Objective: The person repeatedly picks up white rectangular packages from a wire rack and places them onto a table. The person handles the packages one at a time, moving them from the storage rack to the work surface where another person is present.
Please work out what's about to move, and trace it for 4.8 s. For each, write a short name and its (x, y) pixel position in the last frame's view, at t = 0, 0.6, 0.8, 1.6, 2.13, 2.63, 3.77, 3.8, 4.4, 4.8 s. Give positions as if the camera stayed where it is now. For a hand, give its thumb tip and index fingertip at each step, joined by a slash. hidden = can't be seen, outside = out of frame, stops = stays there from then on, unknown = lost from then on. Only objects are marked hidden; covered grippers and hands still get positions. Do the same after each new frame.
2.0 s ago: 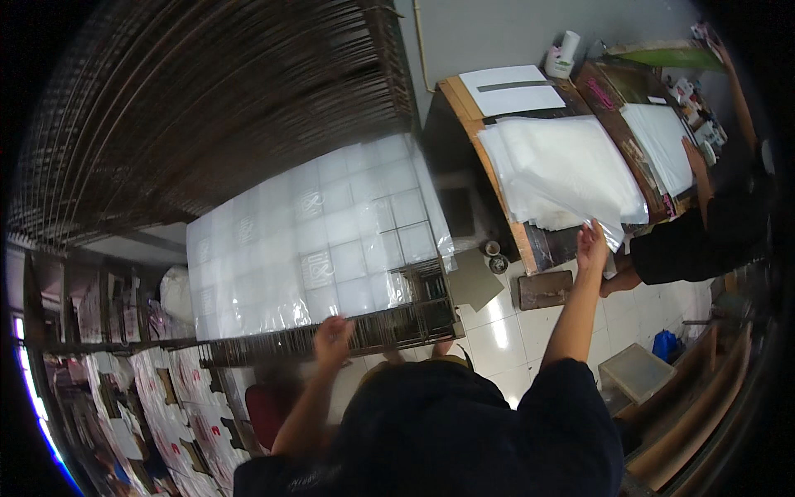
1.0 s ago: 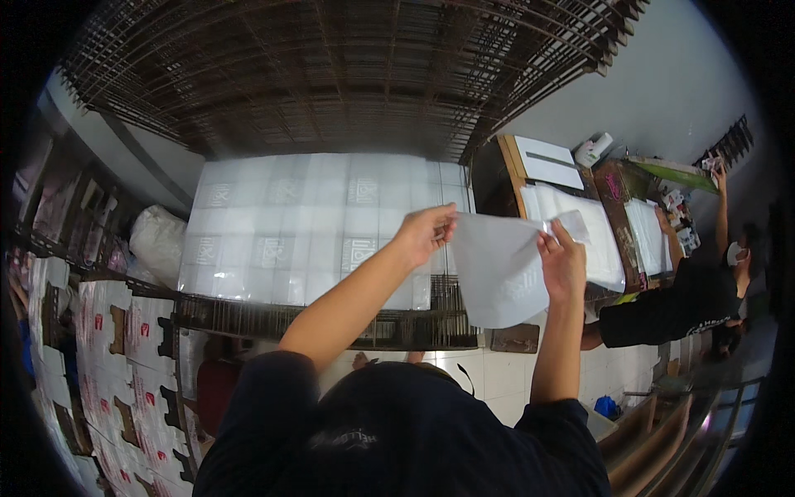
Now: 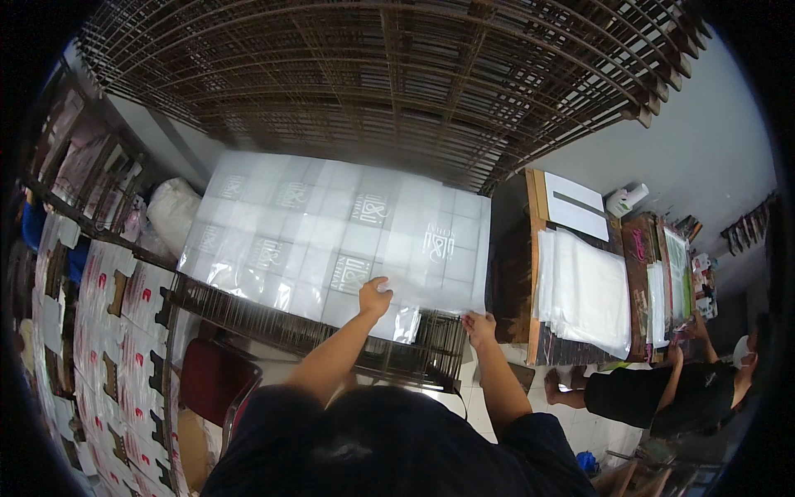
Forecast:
translucent printed plastic bag: hidden hidden hidden hidden hidden (609, 303) (612, 338) (618, 339) (569, 315) (344, 299)
wire grid drying shelf: hidden hidden hidden hidden hidden hidden (344, 200) (326, 221) (331, 251) (327, 246)
left hand: (390, 292)/(384, 279) (382, 290)/(380, 286) (384, 293)/(381, 288) (324, 316)/(317, 310) (322, 287)/(314, 276) (332, 32)/(330, 49) (270, 234)/(285, 237) (272, 258)/(287, 262) (328, 350)/(336, 359) (339, 356)/(344, 364)
right hand: (469, 312)/(476, 310) (471, 311)/(477, 309) (473, 312)/(477, 310) (474, 312)/(476, 308) (499, 315)/(503, 315) (583, 365)/(579, 338) (645, 348)/(650, 363) (652, 348)/(658, 361) (631, 284)/(639, 234) (338, 237)/(284, 214)

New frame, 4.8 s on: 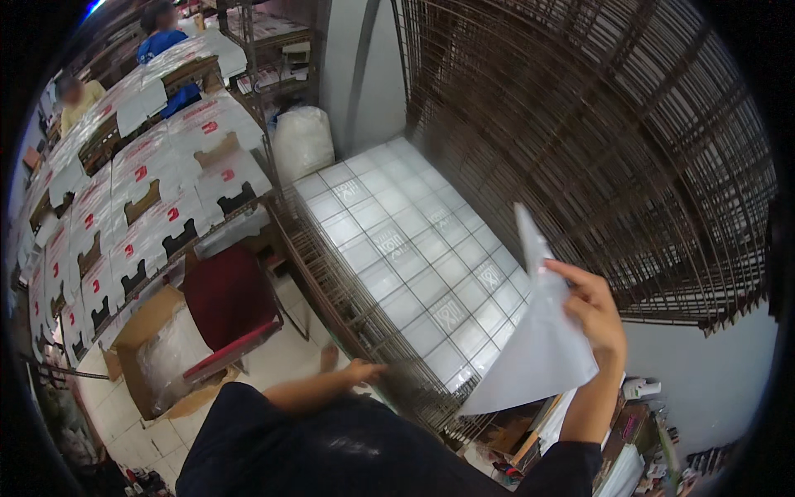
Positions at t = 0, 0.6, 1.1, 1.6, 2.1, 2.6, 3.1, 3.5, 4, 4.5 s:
translucent printed plastic bag: (540, 342) (358, 154) (390, 174) (394, 175) (403, 180) (401, 179) (397, 171) stops
translucent printed plastic bag: hidden hidden hidden hidden hidden hidden (609, 403) (590, 436) (582, 438) (579, 446)
left hand: (384, 366)/(378, 373) (308, 308)/(305, 313) (269, 319)/(268, 325) (277, 312)/(277, 317) (279, 310)/(279, 315) (279, 307)/(278, 312) (285, 332)/(284, 330) (305, 345)/(296, 339) (322, 359)/(314, 348) (407, 385)/(403, 376)
right hand: (566, 306)/(541, 265) (428, 147)/(425, 123) (412, 206)/(423, 195) (418, 206)/(426, 199) (424, 215)/(435, 210) (424, 211)/(435, 207) (476, 306)/(487, 301) (535, 447)/(539, 454) (546, 439)/(552, 437) (561, 484)/(561, 486)

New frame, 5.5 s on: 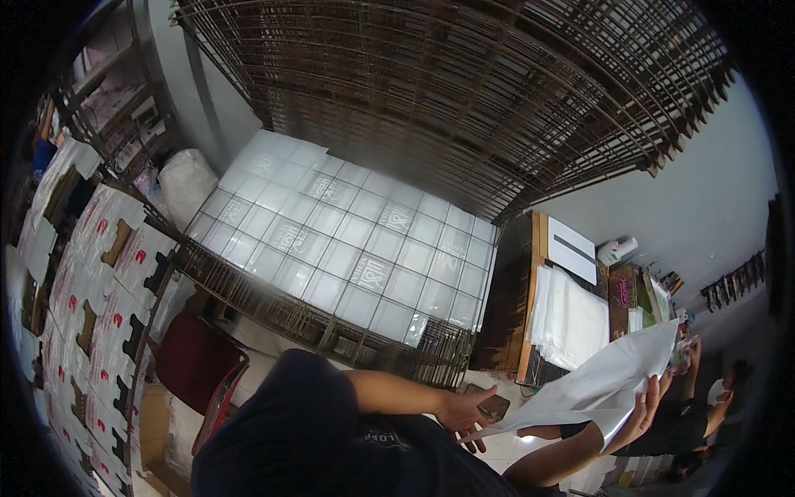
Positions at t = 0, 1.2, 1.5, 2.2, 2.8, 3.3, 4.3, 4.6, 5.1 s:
translucent printed plastic bag: (596, 385) (310, 192) (327, 194) (329, 194) stops
translucent printed plastic bag: hidden hidden hidden hidden (609, 298) (609, 298) (600, 360) (590, 410) (527, 319)
left hand: (497, 391)/(493, 436) (255, 205)/(246, 190) (245, 254)/(233, 241) (230, 301)/(226, 294) (241, 303)/(238, 294) (252, 312)/(235, 299) (530, 328)/(499, 340) (510, 361)/(509, 360) (427, 264)/(427, 259)
right hand: (641, 398)/(653, 377) (390, 239)/(392, 223) (387, 235)/(387, 222) (386, 229)/(389, 216) (407, 261)/(413, 253) (538, 370)/(544, 375) (550, 411)/(558, 407) (566, 470)/(577, 459) (596, 362)/(602, 333)

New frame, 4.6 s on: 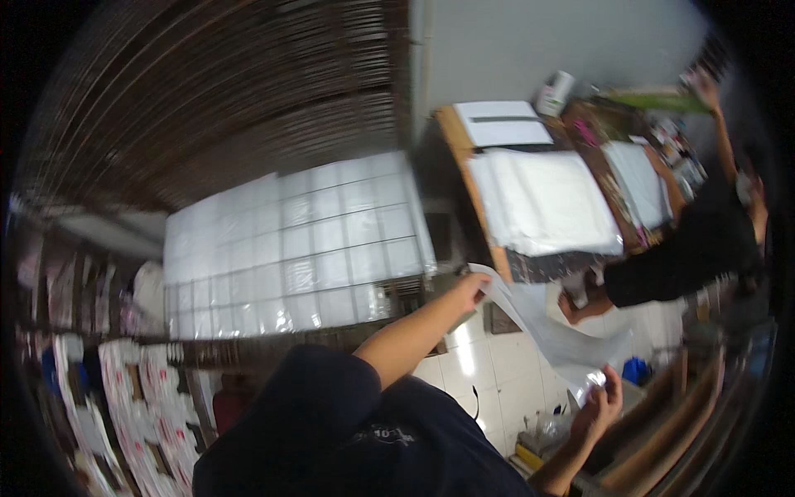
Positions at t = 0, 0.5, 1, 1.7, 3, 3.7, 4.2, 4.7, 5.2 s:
translucent printed plastic bag: (559, 338) (374, 277) (265, 223) (287, 215) (299, 213) stops
translucent printed plastic bag: hidden hidden hidden hidden hidden hidden (624, 177) (550, 198) (533, 251)
left hand: (487, 278)/(487, 277) (294, 258)/(298, 250) (217, 264)/(216, 251) (260, 257)/(255, 255) (270, 332)/(262, 322) (271, 335)/(267, 325) (298, 368)/(293, 361) (293, 368)/(290, 364) (414, 234)/(442, 272)
right hand: (596, 388)/(607, 367) (542, 264)/(540, 215) (392, 203)/(381, 187) (387, 226)/(383, 219) (389, 226)/(390, 220) (512, 303)/(514, 302) (571, 265)/(558, 256) (546, 234)/(545, 233) (583, 264)/(592, 253)

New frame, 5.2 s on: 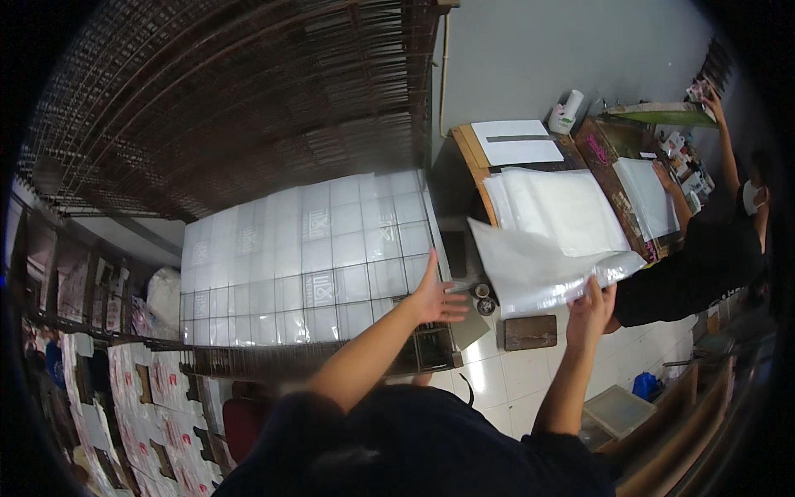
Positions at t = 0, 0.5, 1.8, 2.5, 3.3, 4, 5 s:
translucent printed plastic bag: (547, 267) (507, 314) (200, 317) stops
left hand: (433, 251)/(459, 289) (420, 275)/(422, 270) (201, 347)/(193, 352) (204, 347)/(195, 349) (198, 353)/(185, 356) (264, 386)/(256, 379) (303, 393)/(300, 391)
right hand: (594, 278)/(602, 268) (582, 328)/(584, 293) (244, 301)/(249, 287) (249, 301)/(254, 285) (257, 297)/(262, 281) (438, 297)/(447, 286) (553, 234)/(557, 237)

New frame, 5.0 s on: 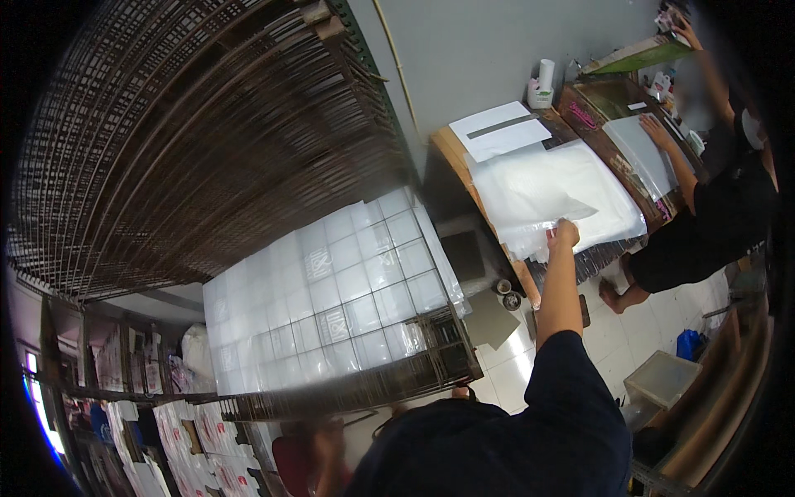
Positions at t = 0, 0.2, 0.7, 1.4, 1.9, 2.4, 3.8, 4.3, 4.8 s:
translucent printed plastic bag: (534, 199) (545, 199) (585, 300) (286, 358) (259, 344) (285, 344) stops
left hand: (337, 421)/(334, 418) (376, 378)/(368, 367) (487, 293)/(499, 295) (228, 363)/(233, 357) (237, 387)/(239, 389) (265, 384)/(261, 385) (254, 389)/(250, 391) (246, 405)/(244, 410) (267, 403)/(263, 408)
right hand: (560, 219)/(565, 220) (568, 197)/(591, 197) (659, 281)/(662, 258) (318, 308)/(303, 283) (320, 318)/(315, 307) (343, 322)/(340, 311) (337, 329)/(335, 319) (447, 308)/(447, 304) (566, 274)/(562, 270)

